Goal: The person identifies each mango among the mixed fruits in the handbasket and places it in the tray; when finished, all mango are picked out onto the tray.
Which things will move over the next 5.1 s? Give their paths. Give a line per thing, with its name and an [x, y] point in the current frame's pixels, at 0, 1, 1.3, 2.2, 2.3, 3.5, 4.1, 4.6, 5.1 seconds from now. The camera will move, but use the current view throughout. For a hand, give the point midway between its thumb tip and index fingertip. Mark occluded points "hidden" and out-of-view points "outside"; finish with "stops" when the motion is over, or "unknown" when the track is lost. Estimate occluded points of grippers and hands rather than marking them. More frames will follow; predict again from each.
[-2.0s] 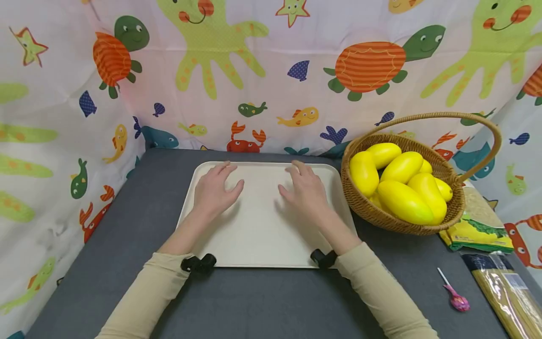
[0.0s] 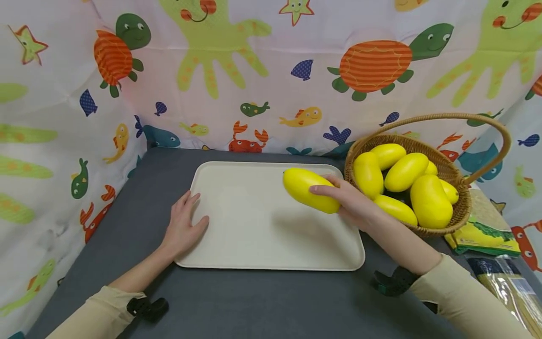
yellow mango: [311, 190] [247, 185] [238, 188] [230, 185] stops
right hand: [313, 183] [257, 177] [245, 176] [236, 167] [236, 167] [225, 182] [225, 181] [242, 179] [303, 185]

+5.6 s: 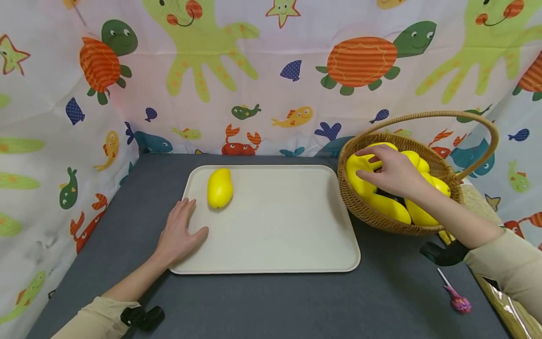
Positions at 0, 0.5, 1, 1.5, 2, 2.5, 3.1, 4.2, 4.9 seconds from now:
yellow mango: [359, 175] [359, 174] [363, 174] [371, 175] [326, 194] [274, 196] [254, 188] stops
left hand: [205, 213] [205, 214] [205, 214] [201, 211] [194, 202] [193, 198] [193, 200] stops
right hand: [357, 165] [356, 164] [361, 161] [374, 159] [329, 177] [279, 182] [257, 175] [254, 173] [260, 172]

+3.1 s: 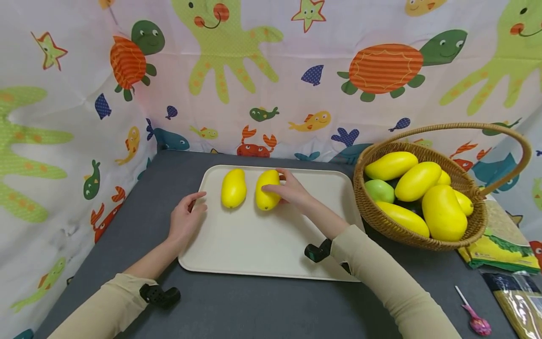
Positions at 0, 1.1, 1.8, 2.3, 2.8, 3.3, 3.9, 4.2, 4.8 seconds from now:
yellow mango: [444, 213] [444, 213] [444, 213] [444, 213] [444, 213] [444, 213] [449, 212] [448, 211] [431, 194]
right hand: [272, 178] [269, 175] [275, 174] [300, 181] [370, 183] [437, 185] [436, 197] [435, 196] [426, 177]

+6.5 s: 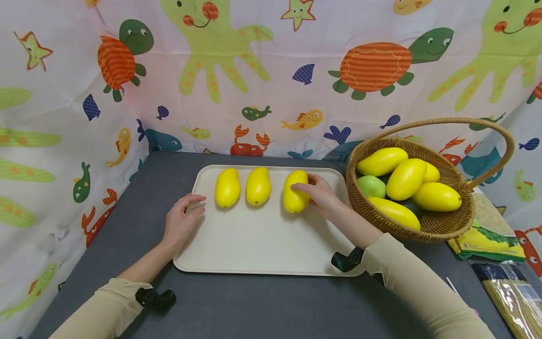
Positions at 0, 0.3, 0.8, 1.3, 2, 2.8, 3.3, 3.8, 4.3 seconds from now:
right hand: [301, 179] [298, 176] [296, 174] [296, 176] [296, 175] [319, 177] [393, 168] [409, 167] [404, 168]

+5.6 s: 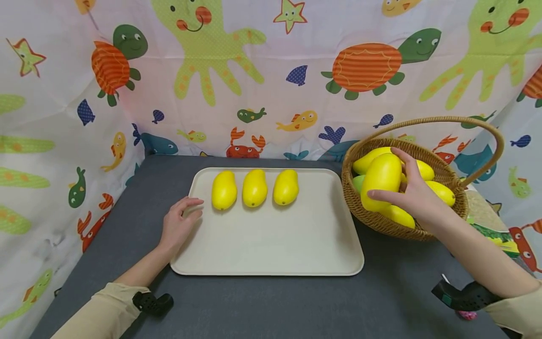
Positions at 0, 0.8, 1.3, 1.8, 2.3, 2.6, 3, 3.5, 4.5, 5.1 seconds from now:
yellow mango: [381, 183] [319, 198] [318, 193] [316, 188] stops
right hand: [382, 168] [321, 186] [321, 185] [319, 181] [317, 181] [318, 181] [318, 180] [320, 180] [325, 192] [380, 152]

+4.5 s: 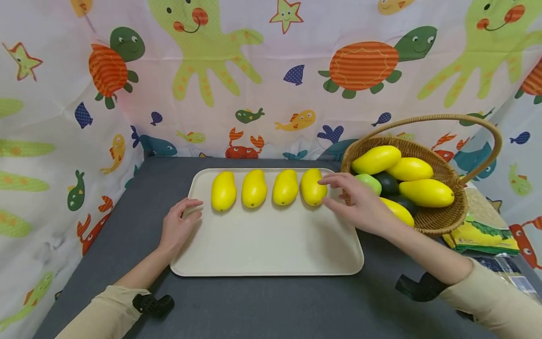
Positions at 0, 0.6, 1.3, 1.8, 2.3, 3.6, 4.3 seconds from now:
yellow mango: [376, 160] [376, 160] [373, 162] [382, 161] [393, 180] [248, 239] [219, 243]
right hand: [323, 192] [378, 151] [375, 157] [382, 159] [389, 175] [254, 229] [225, 228]

